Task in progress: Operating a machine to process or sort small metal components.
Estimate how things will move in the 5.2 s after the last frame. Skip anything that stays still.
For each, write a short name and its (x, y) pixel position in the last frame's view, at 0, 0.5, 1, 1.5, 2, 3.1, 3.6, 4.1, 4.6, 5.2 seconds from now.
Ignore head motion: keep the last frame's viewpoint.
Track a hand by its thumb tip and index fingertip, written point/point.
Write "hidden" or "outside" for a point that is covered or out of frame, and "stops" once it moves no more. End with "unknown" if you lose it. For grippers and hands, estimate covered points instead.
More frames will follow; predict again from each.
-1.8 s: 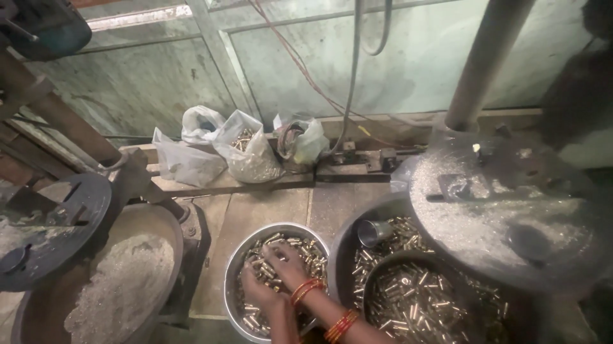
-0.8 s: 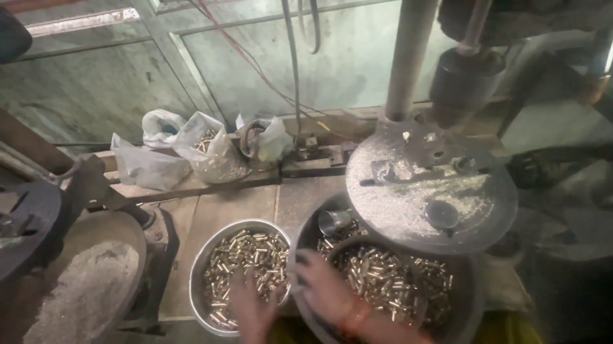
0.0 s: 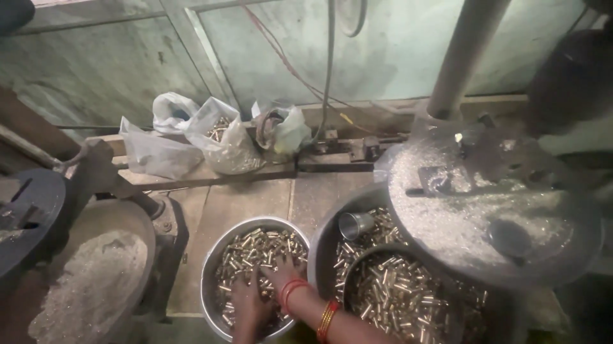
handful of brass parts: hidden (266, 274) (265, 271) (313, 258) hidden hidden hidden hidden hidden hidden
handful of brass parts: hidden hidden hidden hidden hidden hidden hidden (265, 275) (263, 270) (281, 255)
left hand: (275, 301)/(256, 261) (268, 282)/(254, 264) (247, 270)/(252, 263) (293, 258)/(298, 245) (339, 275)/(328, 260) (272, 280)/(244, 249) (282, 310)/(257, 258) (273, 285)/(258, 258) (261, 275)/(255, 258) (279, 260)/(274, 241)
right hand: (283, 314)/(262, 266) (276, 291)/(266, 257) (267, 287)/(258, 254) (309, 284)/(310, 240) (388, 287)/(374, 253) (272, 277)/(255, 242) (296, 308)/(263, 260) (281, 285)/(264, 257) (268, 289)/(263, 252) (282, 282)/(283, 231)

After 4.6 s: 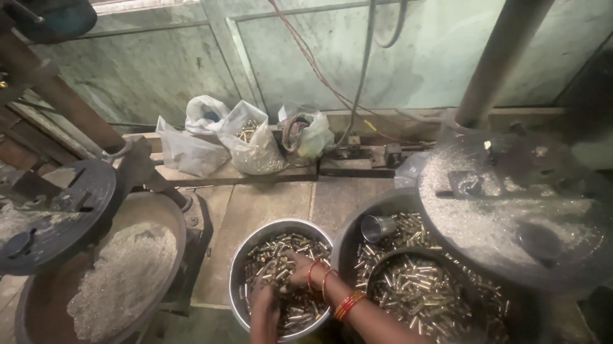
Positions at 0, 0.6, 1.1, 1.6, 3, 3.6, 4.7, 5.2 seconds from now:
handful of brass parts: (280, 274) (300, 259) (412, 290) hidden hidden hidden hidden hidden
handful of brass parts: hidden hidden hidden hidden (282, 269) (287, 251) hidden hidden
left hand: (277, 279)/(271, 262) (299, 264)/(294, 244) (400, 305)/(403, 275) (302, 319)/(275, 274) (286, 282)/(275, 262) (279, 260)/(273, 240) (306, 310)/(284, 271) (292, 283)/(280, 248)
right hand: (284, 292)/(280, 256) (300, 285)/(303, 236) (427, 302)/(412, 265) (305, 300)/(292, 265) (287, 285)/(281, 257) (286, 271)/(288, 233) (315, 301)/(303, 263) (304, 291)/(284, 248)

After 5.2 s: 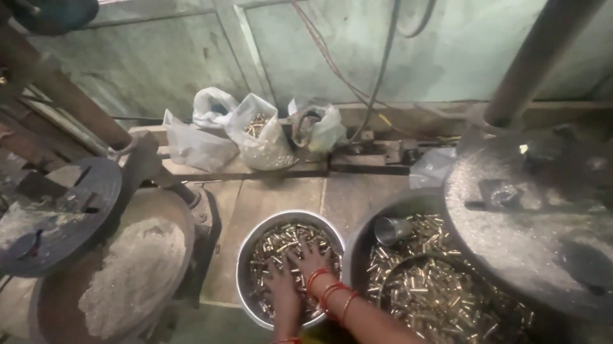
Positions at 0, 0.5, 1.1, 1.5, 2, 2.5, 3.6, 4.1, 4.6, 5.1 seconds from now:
handful of brass parts: hidden hidden hidden (285, 268) (332, 260) (430, 283) hidden hidden hidden hidden
left hand: (295, 287)/(283, 251) (299, 294)/(282, 256) (299, 283)/(288, 262) (280, 278)/(278, 263) (330, 273)/(324, 243) (421, 297)/(414, 278) (276, 273)/(260, 262) unknown
right hand: (307, 294)/(287, 250) (307, 283)/(287, 258) (293, 279)/(290, 251) (292, 279)/(281, 251) (338, 286)/(332, 241) (433, 300)/(424, 270) (288, 276)/(295, 254) (285, 266)/(288, 243) (288, 266)/(284, 251) (296, 281)/(284, 252)

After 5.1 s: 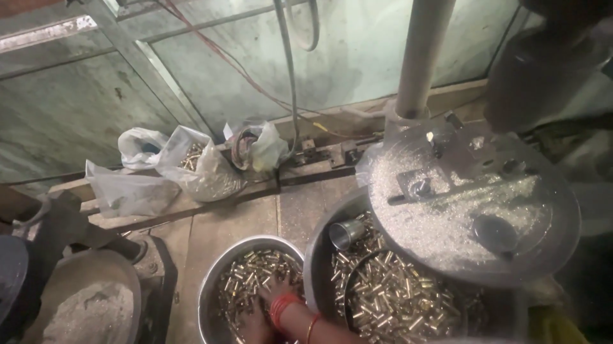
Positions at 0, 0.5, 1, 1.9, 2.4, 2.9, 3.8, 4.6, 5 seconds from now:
handful of brass parts: hidden hidden (264, 317) (266, 295) (396, 295) hidden hidden hidden hidden
left hand: (278, 316)/(256, 292) (260, 316)/(263, 298) (250, 311)/(257, 301) (249, 290)/(249, 281) (384, 295)/(378, 280) (403, 294)/(393, 276) (373, 279)/(350, 258) (407, 293)/(391, 263) (414, 291)/(396, 260)
right hand: (278, 312)/(260, 284) (275, 291)/(280, 279) (279, 328)/(264, 295) (273, 319)/(261, 276) (396, 311)/(377, 277) (425, 311)/(401, 270) (392, 286)/(380, 262) (414, 295)/(405, 263) (417, 292)/(407, 263)

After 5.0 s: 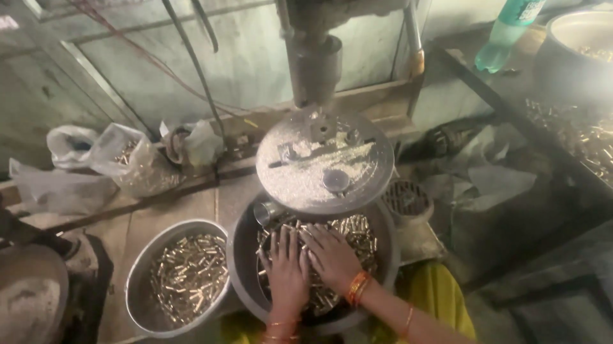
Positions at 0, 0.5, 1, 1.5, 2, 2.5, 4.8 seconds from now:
small dark round pan: (305, 272) (305, 272) (305, 272) (304, 262) (306, 266) (306, 268) (462, 231)
left hand: (303, 252)/(291, 229) (306, 255)/(295, 232) (304, 254)/(294, 232) (267, 265)/(254, 255) (259, 259)/(262, 261) (264, 250)/(274, 260) (436, 181)/(429, 195)
right hand: (309, 255)/(304, 232) (311, 256)/(305, 232) (311, 255)/(304, 232) (343, 244)/(346, 236) (339, 242)/(342, 250) (341, 246)/(345, 265) (506, 251)/(499, 254)

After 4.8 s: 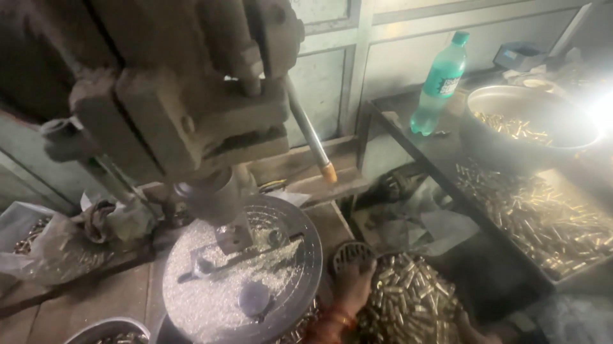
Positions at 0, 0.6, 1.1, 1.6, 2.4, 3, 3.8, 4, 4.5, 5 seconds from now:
small dark round pan: (407, 306) (372, 268) (356, 264) (356, 257) (351, 262) (340, 287) stops
aluminium bowl: (107, 334) (107, 334) (107, 334) (107, 334) (107, 334) (107, 334) (107, 334) (107, 334) outside outside
left hand: (373, 260)/(369, 272) (353, 248)/(351, 247) (354, 297)/(354, 280) (284, 335)/(281, 320) outside outside outside outside outside outside

